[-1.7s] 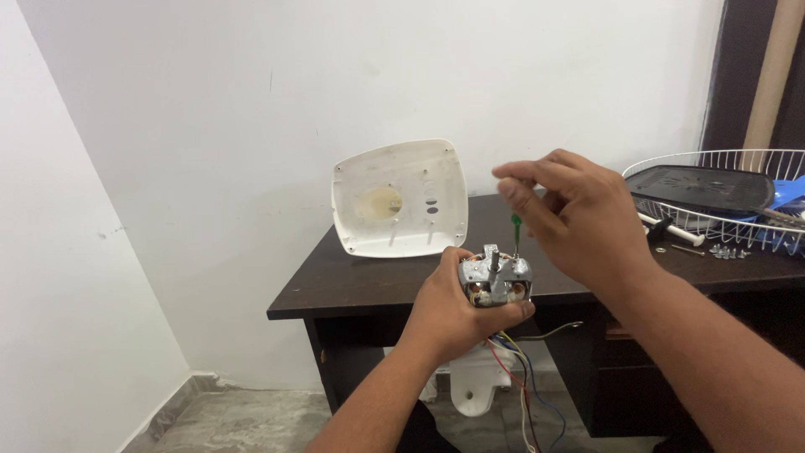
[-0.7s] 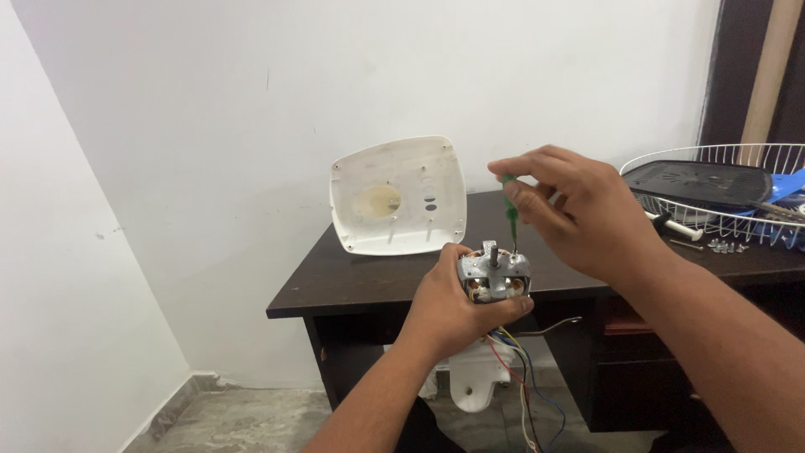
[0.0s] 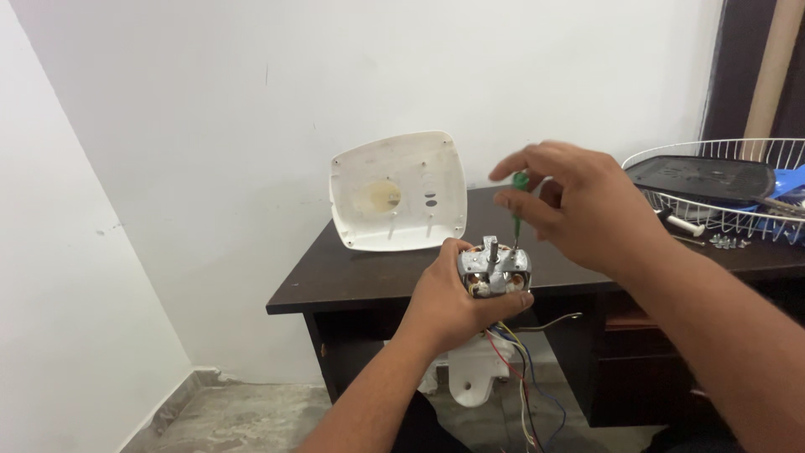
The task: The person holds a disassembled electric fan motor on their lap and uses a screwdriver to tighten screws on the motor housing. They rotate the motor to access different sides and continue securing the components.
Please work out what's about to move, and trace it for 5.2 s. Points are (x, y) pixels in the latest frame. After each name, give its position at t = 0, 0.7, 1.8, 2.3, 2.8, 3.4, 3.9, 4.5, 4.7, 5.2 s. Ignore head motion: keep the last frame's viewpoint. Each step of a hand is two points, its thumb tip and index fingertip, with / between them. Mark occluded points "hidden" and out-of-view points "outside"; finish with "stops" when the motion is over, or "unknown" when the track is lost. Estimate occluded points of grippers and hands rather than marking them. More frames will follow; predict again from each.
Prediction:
right hand: (503, 204)/(499, 180) (514, 194)/(512, 177) (520, 186)/(522, 165) (520, 188)/(528, 166) (505, 188)/(507, 171) (506, 191)/(502, 173) (505, 190)/(505, 172) (505, 201)/(481, 186) (508, 200)/(499, 193) (500, 215)/(495, 199)

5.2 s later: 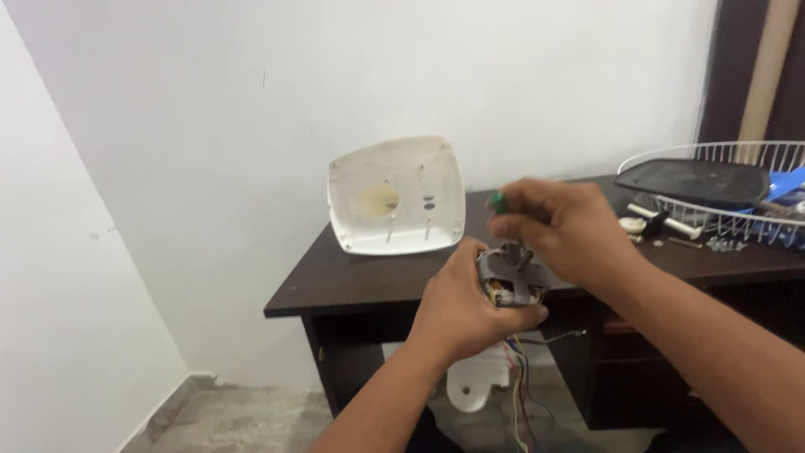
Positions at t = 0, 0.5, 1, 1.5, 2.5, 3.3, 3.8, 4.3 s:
grey fan motor with wires and white bracket: (512, 277) (528, 325) (507, 366) (498, 405) (513, 370) (503, 356) (499, 362) (516, 372)
green-handled screwdriver: (507, 220) (557, 249) (561, 262) stops
left hand: (540, 318)/(489, 269) (556, 349)/(519, 317) (530, 358)/(515, 351) (474, 351)/(503, 392) (537, 392)/(531, 389) (519, 366)/(527, 370) (514, 375)/(518, 375) (531, 398)/(529, 376)
right hand: (502, 224)/(497, 208) (559, 257)/(539, 241) (597, 316)/(574, 285) (529, 381)/(525, 400) (557, 376)/(540, 369) (643, 307)/(634, 306) (736, 282)/(739, 283) (657, 279)/(660, 276)

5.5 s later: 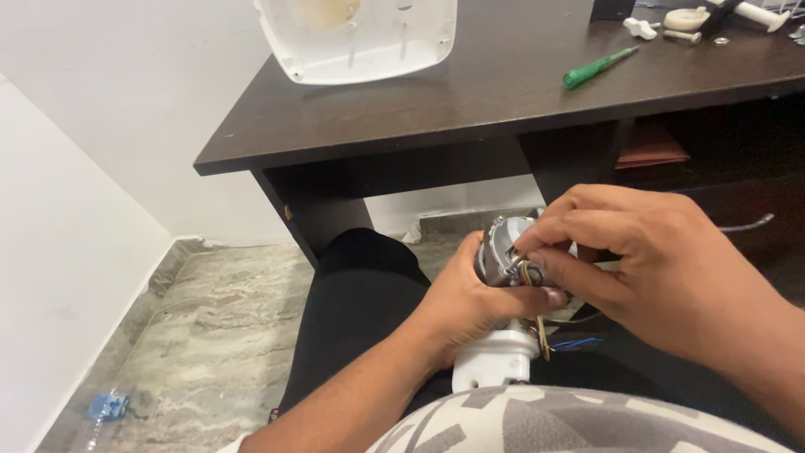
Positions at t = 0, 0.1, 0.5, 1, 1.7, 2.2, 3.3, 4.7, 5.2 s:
left hand: (559, 302)/(527, 247) (558, 302)/(526, 246) (548, 302)/(529, 245) (548, 296)/(522, 241) (542, 299)/(512, 242) (540, 296)/(510, 237) (541, 298)/(510, 237) (541, 296)/(508, 236) (543, 300)/(514, 240)
right hand: (541, 269)/(530, 245) (540, 274)/(529, 248) (528, 272)/(524, 247) (516, 275)/(547, 256) (519, 271)/(542, 261) (509, 271)/(516, 256) (505, 274)/(527, 264) (512, 273)/(528, 263) (511, 272)/(534, 266)

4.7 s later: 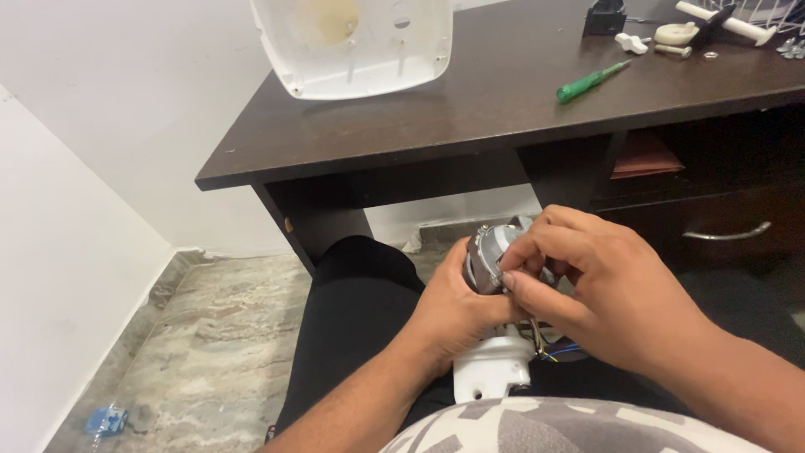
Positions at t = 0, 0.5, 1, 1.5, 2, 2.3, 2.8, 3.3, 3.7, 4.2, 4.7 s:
grey fan motor with wires and white bracket: (502, 258) (503, 261) (504, 259) (505, 262) (507, 266) (509, 267) (511, 268) stops
small metal screw: (502, 276) (505, 277) (508, 278) hidden hidden hidden hidden (517, 289) (517, 290) hidden hidden
left hand: (536, 306)/(504, 248) (538, 310)/(509, 251) (537, 309)/(513, 253) (537, 313)/(512, 256) (543, 321)/(522, 261) (541, 322)/(517, 258) (542, 322)/(520, 260) (545, 325)/(523, 260) stops
right hand: (507, 284)/(523, 274) (506, 283)/(530, 277) (512, 286)/(515, 270) (511, 287)/(526, 277) (514, 289)/(532, 283) (516, 292)/(530, 283) (519, 294)/(533, 277) (534, 302)/(532, 283) stops

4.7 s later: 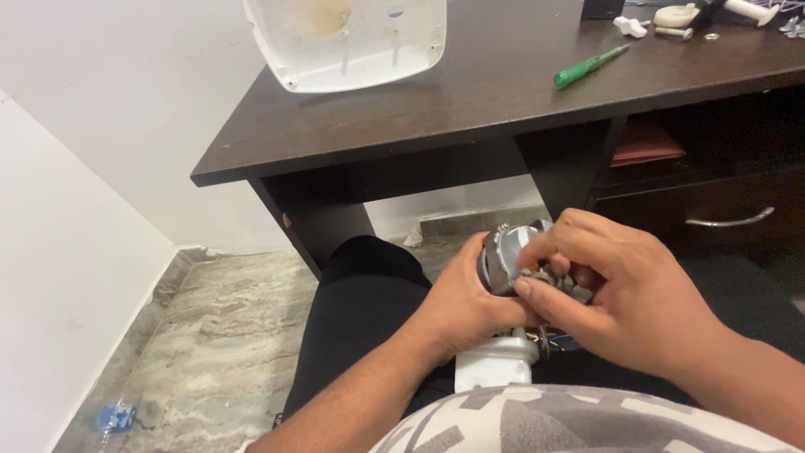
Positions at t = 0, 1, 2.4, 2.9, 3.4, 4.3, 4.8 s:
grey fan motor with wires and white bracket: (516, 259) (514, 259) (452, 1) (457, 49) (448, 21) (456, 40) (465, 54)
left hand: (548, 316)/(525, 249) (548, 317)/(521, 251) (476, 50)/outside (482, 111)/(446, 9) (494, 69)/(435, 4) (515, 62)/(423, 5) (523, 85)/(430, 16)
right hand: (530, 291)/(534, 269) (519, 287)/(533, 273) (488, 24)/(489, 20) (495, 65)/(484, 23) (600, 76)/(578, 54) outside outside

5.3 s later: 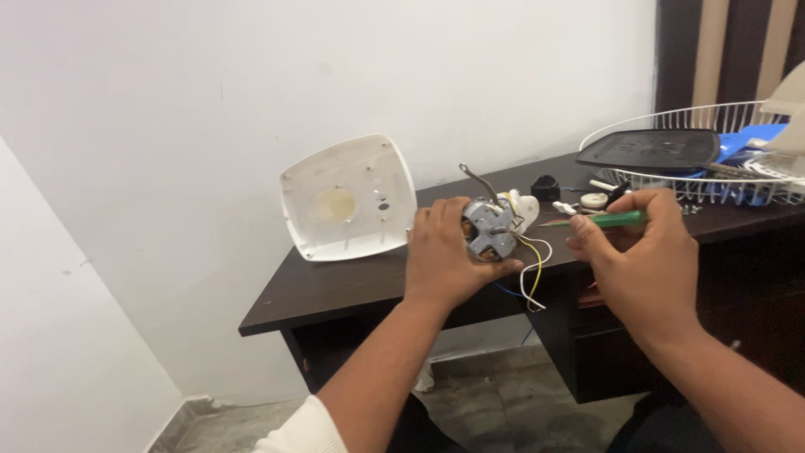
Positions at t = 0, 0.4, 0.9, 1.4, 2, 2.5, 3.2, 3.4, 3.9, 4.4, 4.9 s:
green-handled screwdriver: (596, 220) (586, 235) (577, 247) (556, 249) (543, 248) (552, 243) (567, 250) (569, 249) (564, 238) (557, 237) (555, 236)
left hand: (521, 271)/(468, 205) (512, 239)/(450, 192) (519, 257)/(487, 200) (507, 239)/(476, 185) (486, 198)/(469, 197) (500, 213)/(470, 209) (534, 248)/(518, 240) (526, 244)/(518, 243) (512, 224)/(506, 221) stops
right hand: (580, 217)/(614, 212) (560, 228)/(595, 232) (552, 245)/(553, 242) (539, 257)/(533, 239) (527, 259)/(528, 240) (539, 252)/(551, 248) (553, 256)/(562, 256) (555, 257)/(562, 256) (545, 247)/(559, 247) (539, 247)/(553, 245) (538, 247)/(555, 245)

